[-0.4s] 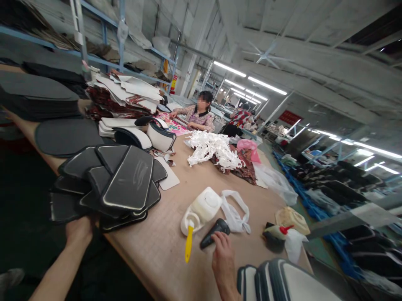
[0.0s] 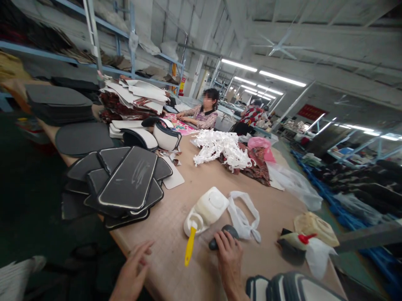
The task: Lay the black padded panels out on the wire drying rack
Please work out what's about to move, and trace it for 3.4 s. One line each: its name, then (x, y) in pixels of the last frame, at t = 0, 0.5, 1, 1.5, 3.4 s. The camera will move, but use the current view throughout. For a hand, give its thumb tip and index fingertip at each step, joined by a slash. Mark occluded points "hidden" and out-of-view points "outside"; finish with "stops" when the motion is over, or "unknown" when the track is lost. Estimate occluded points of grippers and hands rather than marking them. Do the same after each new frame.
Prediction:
dark cone-shaped tool: (224, 237) (244, 230) (254, 215) (256, 210) (236, 198)
yellow-handled glue brush: (190, 245) (193, 229) (192, 213) (190, 211) (180, 223)
white plastic strip: (244, 216) (228, 242) (244, 239) (239, 234) (237, 246)
left hand: (143, 258)/(147, 242) (192, 230)/(197, 227) (195, 218)/(195, 221) (195, 216)/(194, 208) (209, 273)/(209, 254)
right hand: (221, 249)/(214, 237) (251, 232)/(262, 229) (262, 210)/(272, 211) (268, 209)/(265, 213) (246, 194)/(248, 186)

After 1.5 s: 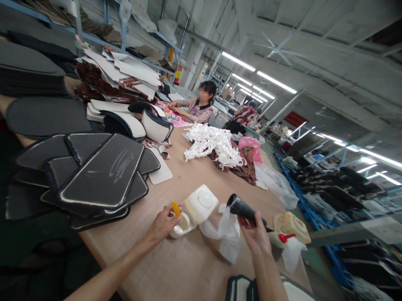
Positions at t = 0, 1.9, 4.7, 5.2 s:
dark cone-shaped tool: (245, 211) (232, 203) hidden hidden
yellow-handled glue brush: (177, 210) (164, 224) hidden hidden
white plastic strip: (225, 234) (225, 249) hidden hidden
left hand: (181, 217)/(181, 207) (193, 280)/(194, 258) unknown
right hand: (257, 211)/(254, 214) (245, 200)/(246, 189) unknown

